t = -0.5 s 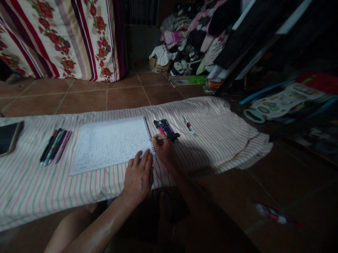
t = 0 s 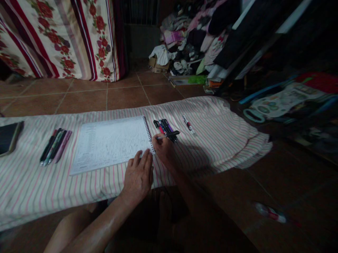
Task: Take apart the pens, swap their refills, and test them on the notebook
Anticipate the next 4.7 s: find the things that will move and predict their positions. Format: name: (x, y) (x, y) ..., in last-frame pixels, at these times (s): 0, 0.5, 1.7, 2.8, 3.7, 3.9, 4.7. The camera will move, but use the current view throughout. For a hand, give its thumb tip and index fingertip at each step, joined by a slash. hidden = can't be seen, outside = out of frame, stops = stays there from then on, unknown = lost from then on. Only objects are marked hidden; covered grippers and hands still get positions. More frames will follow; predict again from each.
clear-barreled pen with black end: (167, 135) (174, 135) (178, 128) (173, 130) hidden hidden (168, 129)
right hand: (153, 138)/(152, 139) (159, 134)/(160, 132) (179, 134)/(179, 129) (177, 134)/(174, 130) (167, 129)/(166, 126) (156, 130)/(154, 127) (119, 150)/(117, 148)

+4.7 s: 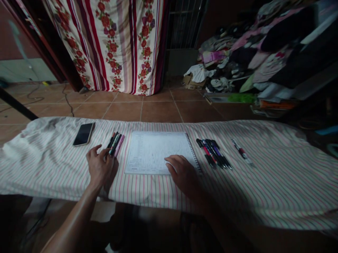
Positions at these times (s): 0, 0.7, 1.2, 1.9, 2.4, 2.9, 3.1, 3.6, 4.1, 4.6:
black pen with salmon-pink end: (111, 143) (111, 143) (111, 143) (111, 143) (109, 146) (106, 146) (106, 147) (129, 147) (158, 148) (168, 150)
left hand: (108, 153)/(110, 150) (107, 157)/(106, 152) (109, 156)/(108, 152) (103, 156)/(102, 151) (102, 157)/(104, 153) (98, 157)/(99, 153) (102, 156)/(101, 152) unknown
right hand: (168, 164)/(165, 161) (157, 163)/(154, 161) (158, 162)/(155, 160) (157, 161)/(153, 159) (156, 161)/(153, 159) (155, 161)/(152, 159) (155, 161)/(152, 159) (156, 161)/(153, 159) (161, 152)/(159, 147) (168, 149)/(165, 145)

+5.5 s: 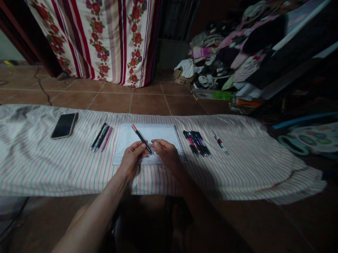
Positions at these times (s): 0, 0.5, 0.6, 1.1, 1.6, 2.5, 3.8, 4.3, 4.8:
black pen with salmon-pink end: (142, 138) (139, 138) (138, 137) (136, 141) (135, 140) (144, 141) (159, 145) stops
left hand: (148, 145)/(148, 143) (147, 145)/(146, 142) (147, 145)/(146, 141) (144, 142)/(143, 140) (144, 143)/(143, 139) (148, 143)/(149, 144) (163, 155)/(160, 158) (162, 155)/(159, 159) (160, 155)/(156, 160)
right hand: (154, 143)/(150, 142) (149, 147)/(146, 146) (149, 148)/(147, 146) (156, 139)/(150, 142) (151, 143)/(150, 143) (154, 143)/(151, 144) (161, 137)/(160, 141) (160, 138)/(159, 141) (163, 137)/(160, 140)

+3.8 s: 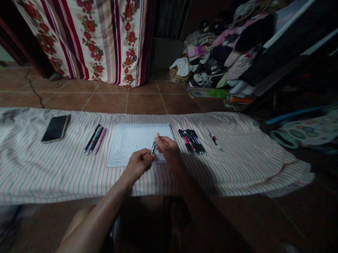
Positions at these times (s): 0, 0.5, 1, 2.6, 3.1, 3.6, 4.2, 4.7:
black pen with salmon-pink end: (154, 145) (154, 145) (152, 145) outside outside outside (146, 249) outside

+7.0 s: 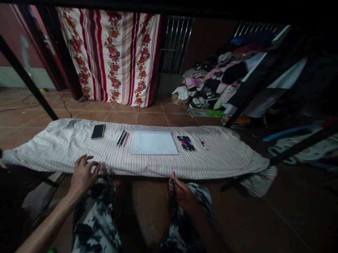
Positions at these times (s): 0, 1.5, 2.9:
black pen with salmon-pink end: (174, 188) (154, 138) (149, 140)
left hand: (100, 166)/(99, 167) (150, 141)/(150, 137) (150, 139)/(151, 138)
right hand: (174, 177)/(172, 178) (161, 136)/(160, 137) (159, 137)/(157, 139)

